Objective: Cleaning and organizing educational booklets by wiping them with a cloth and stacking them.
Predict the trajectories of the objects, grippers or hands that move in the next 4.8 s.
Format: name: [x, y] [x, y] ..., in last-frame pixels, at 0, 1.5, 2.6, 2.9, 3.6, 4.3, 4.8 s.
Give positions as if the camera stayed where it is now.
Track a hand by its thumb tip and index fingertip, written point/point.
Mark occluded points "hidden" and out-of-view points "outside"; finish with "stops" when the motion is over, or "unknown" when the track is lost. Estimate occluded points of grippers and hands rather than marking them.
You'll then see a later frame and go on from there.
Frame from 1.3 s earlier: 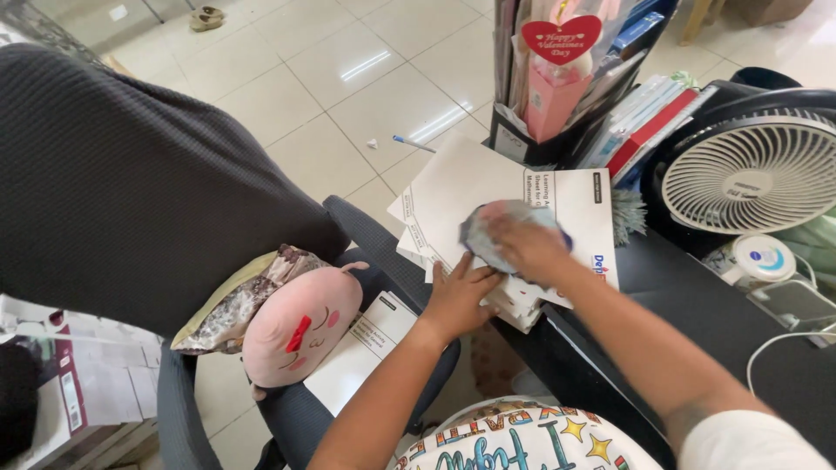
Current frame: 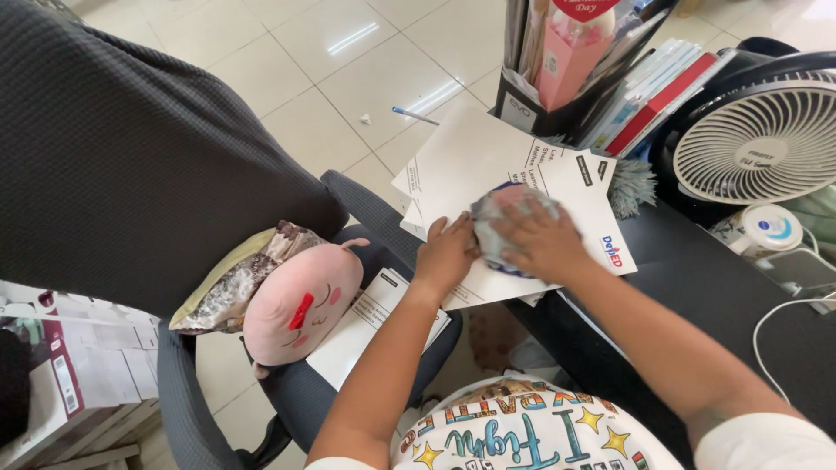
round blue and grey cleaning cloth: [517, 230] [483, 223] [545, 208] [666, 183] [541, 147] [490, 194] [507, 213]
white DepEd mathematics booklet: [516, 215] [542, 220] [529, 227] [521, 228] [560, 234] [420, 280] [402, 321]
left hand: [478, 254]/[472, 222] [489, 261]/[472, 238] [472, 274]/[460, 253] [445, 277]/[433, 255] [468, 284]/[452, 261] [370, 343]/[354, 328] [369, 361]/[357, 352]
right hand: [501, 255]/[492, 218] [476, 244]/[468, 212] [524, 241]/[526, 202] [665, 173]/[673, 154] [524, 228]/[484, 222] [515, 170]/[473, 161] [542, 185]/[504, 171]

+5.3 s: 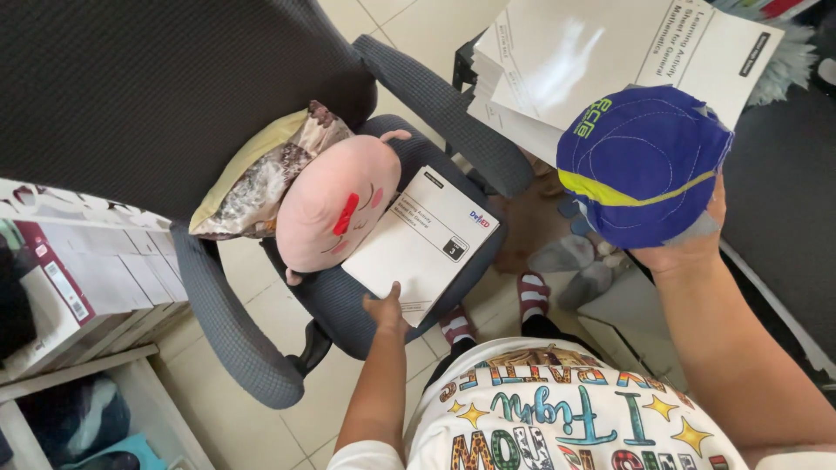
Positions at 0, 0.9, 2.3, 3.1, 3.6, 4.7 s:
round blue and grey cleaning cloth: [643, 166] [649, 102] [540, 152] [663, 84] [665, 80] [694, 92]
white DepEd mathematics booklet: [627, 59] [694, 93] [690, 125] [640, 138] [640, 136] [608, 122]
left hand: [399, 283]/[368, 291] [502, 201]/[495, 175] [534, 207]/[518, 179] [514, 177]/[511, 163] [519, 174]/[513, 161] [502, 169]/[493, 156]
right hand: [720, 135]/[657, 110] [612, 138]/[622, 87] [534, 187]/[526, 136] [605, 122]/[640, 68] [601, 113]/[629, 52] [689, 109]/[715, 75]

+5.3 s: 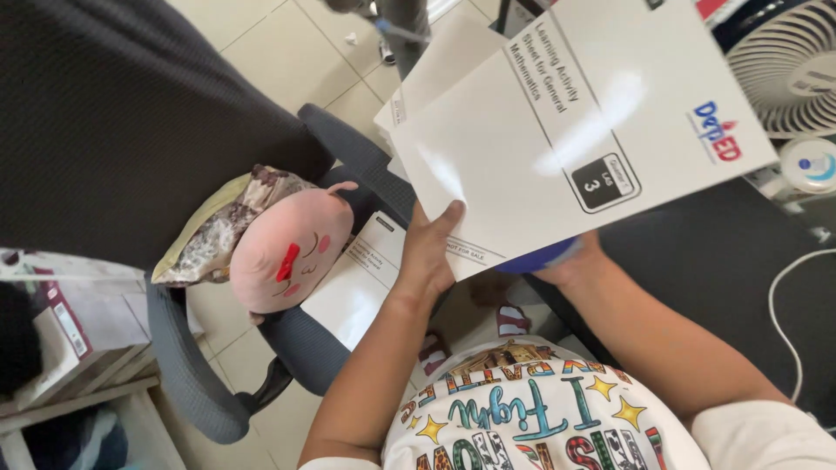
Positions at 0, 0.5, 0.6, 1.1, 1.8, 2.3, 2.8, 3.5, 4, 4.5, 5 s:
round blue and grey cleaning cloth: [538, 257] [465, 295] [464, 281] [496, 197] [510, 212] [587, 188] [641, 157] [494, 186] [489, 224] [502, 185] [654, 145]
white DepEd mathematics booklet: [575, 137] [461, 184] [399, 201] [370, 293] [366, 277] [373, 273] stops
white DepEd mathematics booklet: [447, 63] [447, 63] [447, 63] [447, 63] [447, 63] [447, 63] [496, 113] [567, 201] [546, 205] [542, 207] [522, 205]
left hand: [462, 205]/[451, 188] [409, 245]/[392, 227] [382, 259]/[361, 242] [360, 332]/[349, 322] [364, 305]/[341, 314] [415, 126]/[381, 98] [398, 158]/[360, 136] [483, 241]/[475, 216] [432, 207]/[438, 199] [431, 207]/[436, 196] [440, 234]/[428, 206]
right hand: [573, 155]/[513, 145] [452, 215]/[417, 224] [454, 218]/[419, 225] [523, 160]/[485, 150] [540, 187]/[512, 178] [643, 173]/[600, 152] [699, 139]/[660, 120] [485, 217]/[484, 178] [485, 257]/[484, 198] [484, 233]/[490, 179] [658, 142]/[660, 130]

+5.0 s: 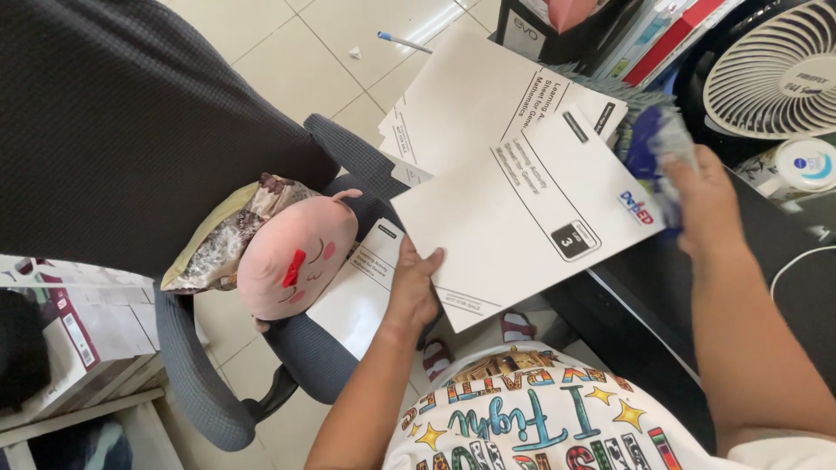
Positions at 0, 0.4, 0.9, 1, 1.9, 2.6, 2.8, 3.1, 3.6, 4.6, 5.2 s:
round blue and grey cleaning cloth: [657, 163] hidden hidden hidden [521, 205] [601, 220] [642, 207] [680, 171] [511, 197] [503, 195] [530, 181]
white DepEd mathematics booklet: [522, 222] [570, 205] [481, 241] [483, 241] [394, 297] [422, 271] stops
white DepEd mathematics booklet: [483, 98] [483, 98] [483, 98] [483, 98] [483, 98] [483, 98] [523, 113] [540, 119] [634, 177] [602, 186] [586, 187]
left hand: [445, 250]/[433, 222] [451, 252]/[438, 222] [409, 290]/[391, 263] [409, 294]/[390, 268] [369, 334]/[353, 320] [435, 163]/[415, 134] [423, 142]/[411, 134] [418, 165]/[380, 153] [501, 245]/[490, 211] [501, 252]/[492, 222] [494, 251]/[484, 224]
right hand: [660, 161]/[663, 148] [636, 144]/[600, 141] [479, 244]/[443, 241] [465, 251]/[429, 250] [555, 170]/[517, 160] [652, 199]/[616, 174] [697, 214]/[666, 164] [742, 162]/[707, 126] [503, 239]/[513, 203] [489, 246]/[478, 201] [518, 227]/[508, 186]

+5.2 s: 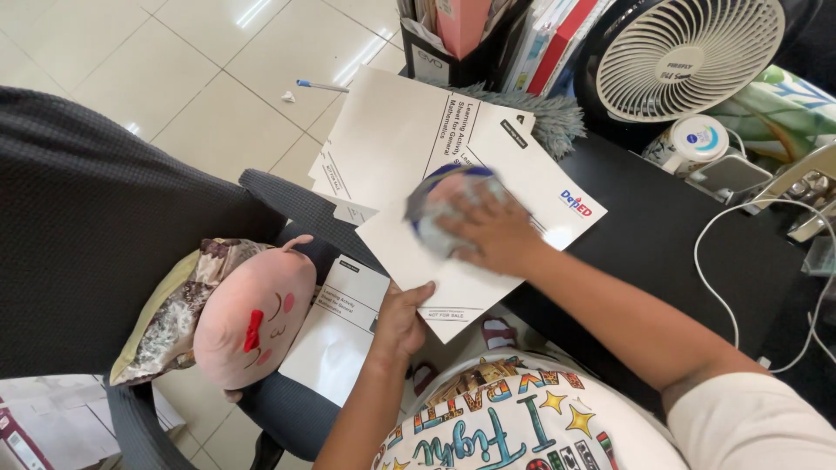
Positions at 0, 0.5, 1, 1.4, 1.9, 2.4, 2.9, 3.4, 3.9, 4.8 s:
round blue and grey cleaning cloth: [457, 210] [595, 109] [524, 259] [450, 331] [479, 238] [476, 253] [513, 251] [560, 207] [486, 184] [455, 211]
white DepEd mathematics booklet: [483, 225] [492, 235] [422, 236] [406, 235] [344, 342] [345, 324] [331, 350] stops
white DepEd mathematics booklet: [405, 133] [405, 133] [405, 133] [405, 133] [405, 133] [405, 133] [405, 133] [429, 166] [477, 208] [491, 228]
left hand: [434, 285]/[422, 258] [402, 280]/[409, 257] [368, 289]/[361, 269] [361, 303]/[348, 281] [339, 378]/[329, 367] [344, 354]/[329, 358] [371, 234]/[334, 212] [340, 197]/[316, 190] [419, 254]/[423, 244] [456, 282]/[453, 263]
right hand: [455, 257]/[438, 218] [627, 108]/[590, 105] [492, 178]/[434, 182] [438, 261]/[404, 268] [515, 202]/[467, 196] [515, 224]/[476, 217] [556, 219]/[516, 206] [602, 184]/[564, 173] [459, 237]/[454, 199] [439, 254]/[427, 221]

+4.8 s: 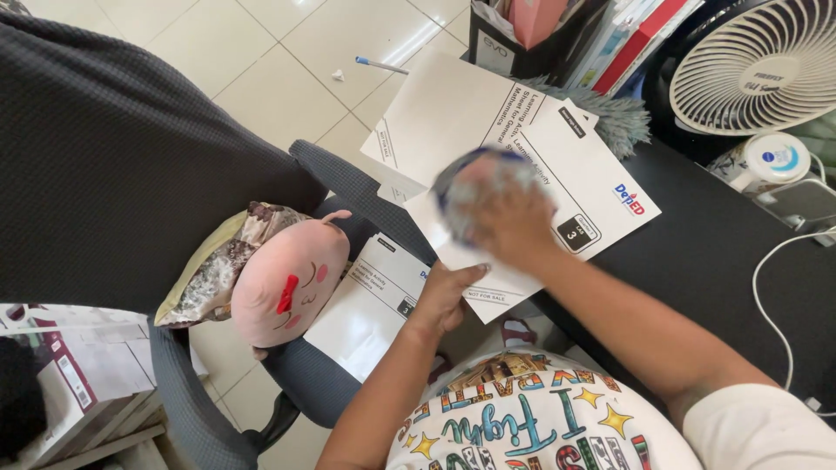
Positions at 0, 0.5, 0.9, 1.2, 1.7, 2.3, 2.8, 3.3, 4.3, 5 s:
round blue and grey cleaning cloth: [491, 196] [527, 205] [605, 181] [667, 145] [573, 180] [480, 215] [502, 223] [493, 228] [531, 233] [558, 171]
white DepEd mathematics booklet: [533, 211] [521, 214] [502, 217] [515, 213] [483, 204] [384, 254] [392, 305] [391, 286] [402, 300] [402, 300]
white DepEd mathematics booklet: [457, 117] [457, 117] [457, 117] [457, 117] [457, 117] [457, 117] [457, 117] [457, 117] [457, 117] [473, 152]
left hand: [484, 268]/[483, 248] [476, 268]/[473, 247] [470, 281]/[471, 257] [445, 283]/[452, 255] [416, 287]/[413, 255] [373, 317]/[360, 290] [382, 351]/[370, 338] [384, 328]/[374, 324] [412, 179]/[380, 147] [425, 193]/[389, 176]
right hand: [469, 237]/[461, 203] [512, 241]/[508, 202] [590, 203]/[605, 161] [708, 120]/[653, 96] [519, 178]/[461, 179] [518, 185]/[465, 179] [531, 207]/[507, 191] [524, 214]/[500, 202] [571, 222]/[542, 214] [549, 198]/[551, 158]

